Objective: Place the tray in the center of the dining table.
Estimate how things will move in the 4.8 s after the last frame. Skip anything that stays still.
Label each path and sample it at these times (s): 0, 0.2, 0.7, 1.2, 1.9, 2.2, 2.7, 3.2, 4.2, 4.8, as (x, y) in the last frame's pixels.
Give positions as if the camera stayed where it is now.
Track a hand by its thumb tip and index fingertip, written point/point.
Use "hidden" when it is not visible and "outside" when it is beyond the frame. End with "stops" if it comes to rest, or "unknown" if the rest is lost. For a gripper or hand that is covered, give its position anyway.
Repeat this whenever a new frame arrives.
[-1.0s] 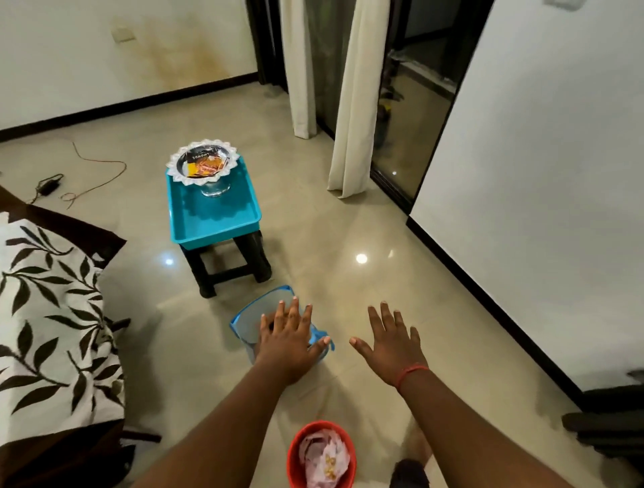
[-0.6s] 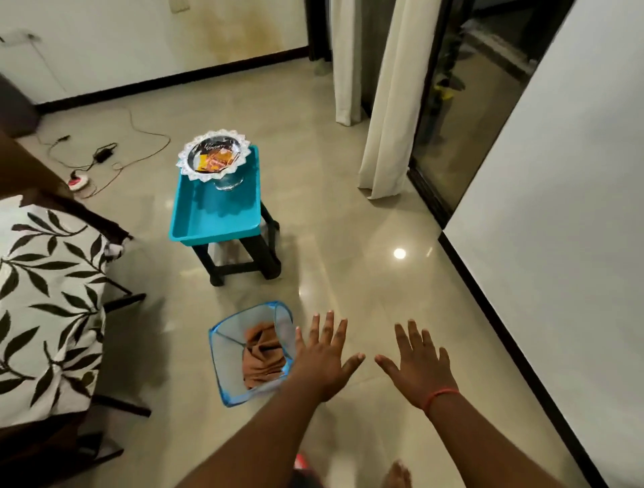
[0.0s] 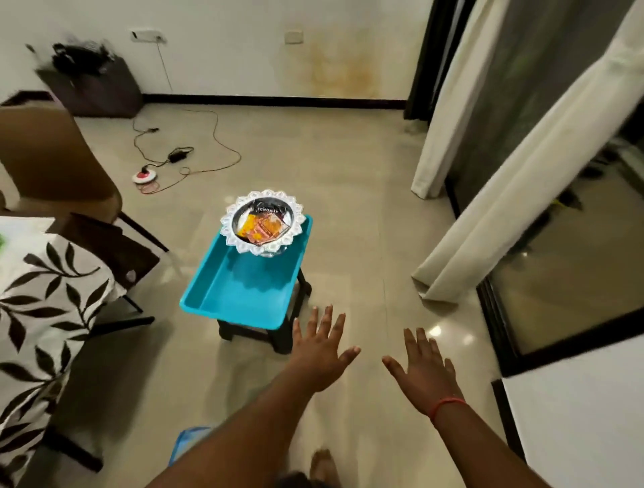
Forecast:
ornate silver pedestal tray: (263, 222) (263, 222) (263, 222) (263, 222) (263, 222) (263, 222) (259, 215) (158, 187) (55, 192) outside
yellow and black almond packet: (263, 216) (263, 216) (263, 216) (263, 216) (263, 216) (263, 216) (254, 213) (152, 184) (40, 196) outside
red-orange snack packet: (265, 228) (265, 228) (265, 228) (265, 228) (265, 228) (265, 228) (264, 233) (165, 223) outside outside
left hand: (357, 345)/(341, 310) (344, 268)/(328, 246) (331, 159)/(309, 161) (292, 118)/(275, 123) (272, 173)/(271, 194) (286, 200)/(290, 219) (289, 203)/(288, 210) (198, 182)/(191, 190) (78, 192)/(65, 199) outside
right hand: (387, 355)/(410, 328) (379, 280)/(396, 260) (360, 156)/(362, 147) (304, 111)/(301, 107) (240, 146)/(224, 155) (240, 183)/(234, 190) (228, 190)/(219, 202) (126, 148)/(107, 150) (40, 155)/(13, 177) outside

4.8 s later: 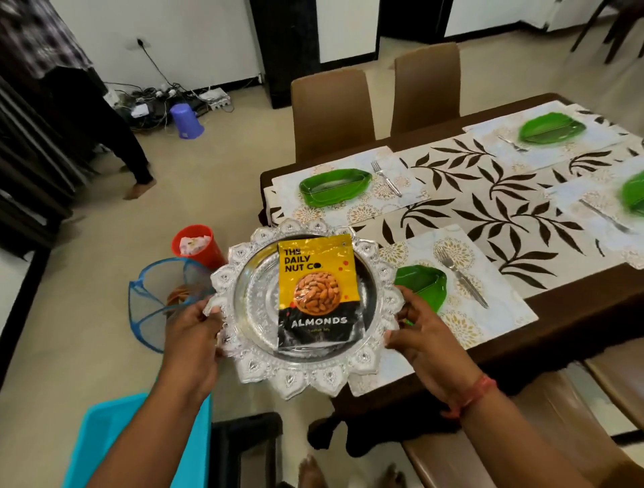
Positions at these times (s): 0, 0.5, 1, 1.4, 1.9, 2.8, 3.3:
ornate silver pedestal tray: (305, 307) (445, 224) (526, 174) (520, 172) stops
yellow and black almond packet: (318, 292) (455, 219) (532, 171) (524, 171) (526, 164) stops
red-orange snack packet: (372, 312) (372, 312) (372, 312) (372, 312) (372, 312) (385, 287) (516, 176)
left hand: (223, 313)/(230, 295) (374, 211)/(377, 207) (462, 171)/(473, 168) (475, 160)/(469, 161) (374, 265)/(356, 249) (355, 264)/(348, 271) (486, 163)/(490, 162)
right hand: (384, 341)/(386, 288) (518, 267)/(541, 242) (585, 205)/(607, 186) (575, 194)/(597, 193) (422, 286)/(428, 280) (412, 294)/(400, 275) (542, 188)/(538, 172)

